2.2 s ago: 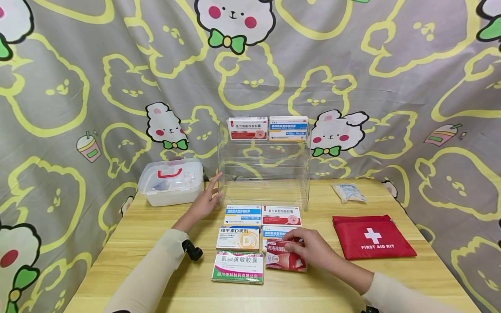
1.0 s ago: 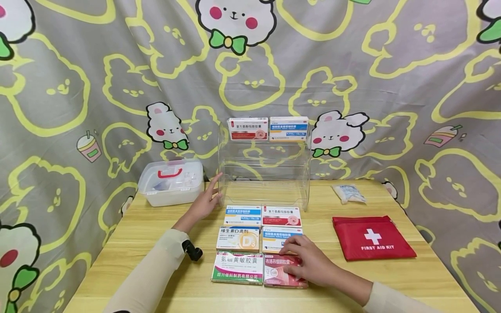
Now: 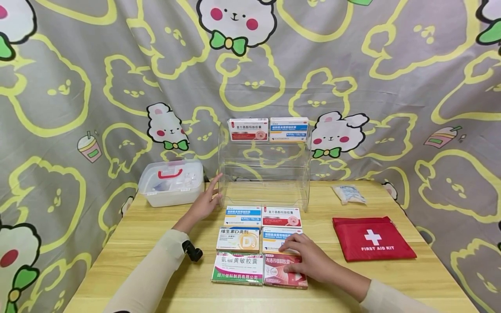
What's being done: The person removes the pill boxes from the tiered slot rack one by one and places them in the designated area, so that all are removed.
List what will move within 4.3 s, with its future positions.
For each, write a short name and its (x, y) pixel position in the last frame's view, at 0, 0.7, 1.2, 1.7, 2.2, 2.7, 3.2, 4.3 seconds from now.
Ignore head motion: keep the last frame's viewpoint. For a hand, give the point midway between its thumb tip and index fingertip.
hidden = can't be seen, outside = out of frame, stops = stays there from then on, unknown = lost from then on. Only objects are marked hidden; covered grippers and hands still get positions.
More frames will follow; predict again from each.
right hand: (280, 263) (281, 248) (281, 218) (276, 194) (269, 171) (264, 135) (267, 116) (264, 118)

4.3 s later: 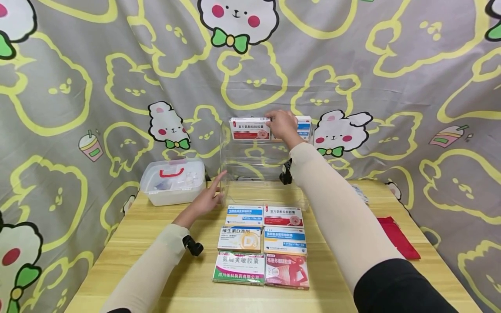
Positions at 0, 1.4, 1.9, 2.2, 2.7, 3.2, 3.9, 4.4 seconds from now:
white and red pill box: (251, 129) (253, 116) (253, 114) (252, 114) (256, 129) (262, 147) (264, 184) (257, 214)
right hand: (265, 117) (272, 110) (272, 105) (271, 105) (276, 118) (284, 136) (285, 177) (276, 209)

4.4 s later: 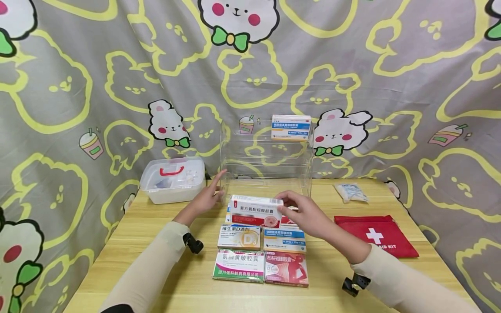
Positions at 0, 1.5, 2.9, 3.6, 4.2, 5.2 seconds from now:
white and red pill box: (257, 212) (232, 291) (234, 301) stops
right hand: (275, 207) (251, 279) (247, 296) (247, 291) (258, 253) (276, 177)

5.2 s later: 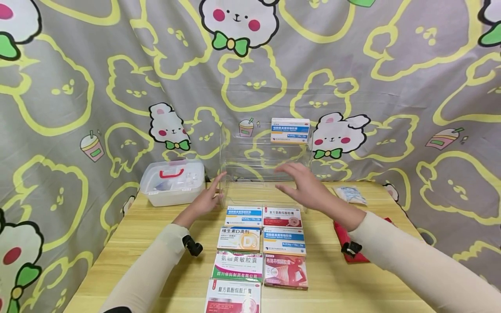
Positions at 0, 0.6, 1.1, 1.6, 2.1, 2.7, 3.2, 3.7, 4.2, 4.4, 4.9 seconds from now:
white and blue pill box: (290, 130) (290, 130) (290, 130) (289, 131) (290, 131) (290, 125) (290, 117) (290, 115) (292, 128) (291, 137) (287, 165)
right hand: (275, 179) (283, 141) (300, 119) (304, 119) (303, 120) (304, 115) (306, 106) (305, 105) (308, 119) (307, 128) (303, 155)

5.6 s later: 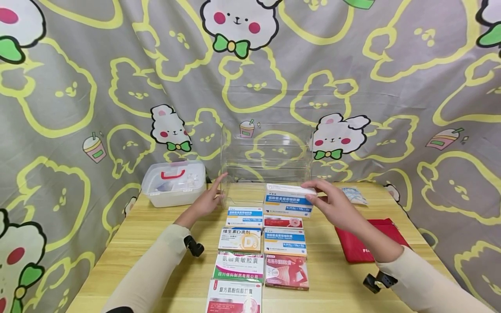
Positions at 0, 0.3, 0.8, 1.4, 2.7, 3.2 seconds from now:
white and blue pill box: (289, 200) (291, 216) (292, 246) (290, 282) (290, 305) (290, 304)
right hand: (304, 194) (305, 208) (305, 235) (302, 268) (296, 301) (295, 299)

